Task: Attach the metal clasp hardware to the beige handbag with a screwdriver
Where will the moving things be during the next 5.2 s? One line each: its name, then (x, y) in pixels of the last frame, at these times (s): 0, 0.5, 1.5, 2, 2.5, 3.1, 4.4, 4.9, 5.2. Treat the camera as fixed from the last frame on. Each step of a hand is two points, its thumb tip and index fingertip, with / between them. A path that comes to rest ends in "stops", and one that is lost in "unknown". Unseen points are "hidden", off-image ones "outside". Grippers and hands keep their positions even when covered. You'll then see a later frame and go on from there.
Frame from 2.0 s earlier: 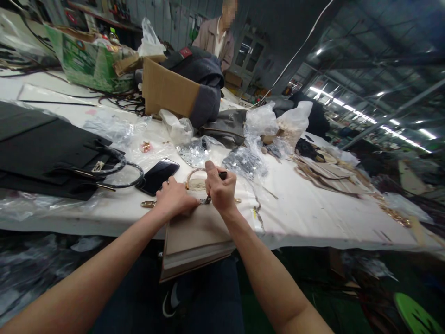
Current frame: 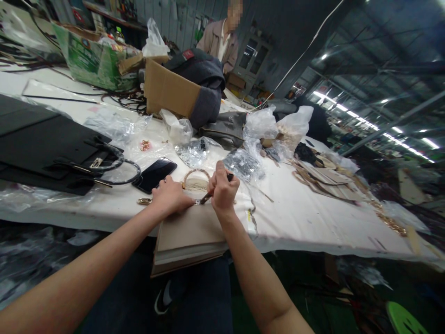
beige handbag: (189, 230) (190, 231) (191, 231) (201, 235) (200, 242) (197, 241) (197, 239) (198, 240) (200, 241)
black-handled screwdriver: (215, 189) (218, 191) (224, 194) (228, 194) (229, 194) (229, 195) (227, 197) (229, 198) (233, 200)
left hand: (195, 200)/(180, 189) (195, 201)/(180, 188) (194, 199)/(179, 195) (207, 199)/(187, 196) (207, 210)/(199, 206) (206, 212)/(198, 206) stops
right hand: (220, 162)/(219, 184) (226, 162)/(227, 184) (229, 166)/(225, 186) (236, 161)/(233, 183) (240, 161)/(234, 184) (240, 163)/(235, 186) (231, 175)/(228, 194) (237, 170)/(231, 189) (243, 174)/(238, 193)

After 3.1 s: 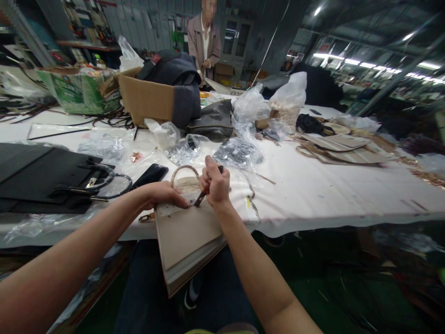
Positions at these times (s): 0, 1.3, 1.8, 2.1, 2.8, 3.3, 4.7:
black-handled screwdriver: (208, 186) (204, 189) (207, 190) (211, 191) (188, 182) (207, 192) (208, 193)
right hand: (209, 153)/(214, 177) (201, 167)/(208, 186) (207, 161)/(211, 181) (211, 163)/(217, 183) (166, 158)/(183, 171) (206, 164)/(212, 185) (215, 165)/(218, 187)

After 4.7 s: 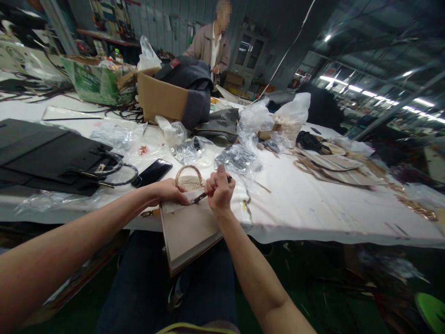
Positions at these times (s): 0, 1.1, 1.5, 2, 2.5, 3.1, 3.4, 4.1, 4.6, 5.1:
black-handled screwdriver: (211, 190) (187, 184) (201, 199) (197, 198) (198, 200) (193, 196) (196, 185) (191, 192) (187, 203) (205, 197)
right hand: (222, 165)/(220, 186) (172, 153)/(189, 170) (209, 173)/(212, 195) (208, 175)/(210, 198) (210, 179)/(210, 202) (196, 170)/(203, 192) (196, 148)/(205, 171) (189, 160)/(196, 182) (181, 185)/(187, 205) (219, 171)/(217, 192)

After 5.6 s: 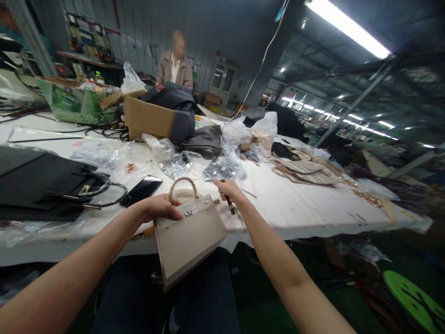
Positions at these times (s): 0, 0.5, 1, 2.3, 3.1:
beige handbag: (189, 237) (190, 234) (189, 235) (184, 233) (179, 233)
left hand: (183, 220)/(185, 215) (185, 219)/(188, 215) (185, 220)/(185, 218) (173, 203)/(167, 206) (172, 196)/(163, 200)
right hand: (211, 176)/(221, 186) (213, 194)/(206, 193) (216, 213)/(212, 213) (202, 203)/(198, 193) (203, 203)/(200, 195)

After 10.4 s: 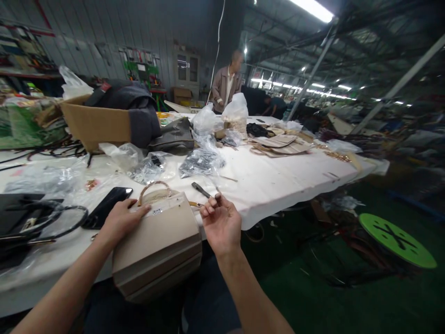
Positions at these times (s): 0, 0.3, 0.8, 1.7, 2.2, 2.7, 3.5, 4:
beige handbag: (157, 241) (158, 243) (161, 238) (160, 230) stops
right hand: (221, 196)/(220, 197) (196, 200)/(203, 191) (166, 195)/(167, 192) (207, 172)/(209, 172) stops

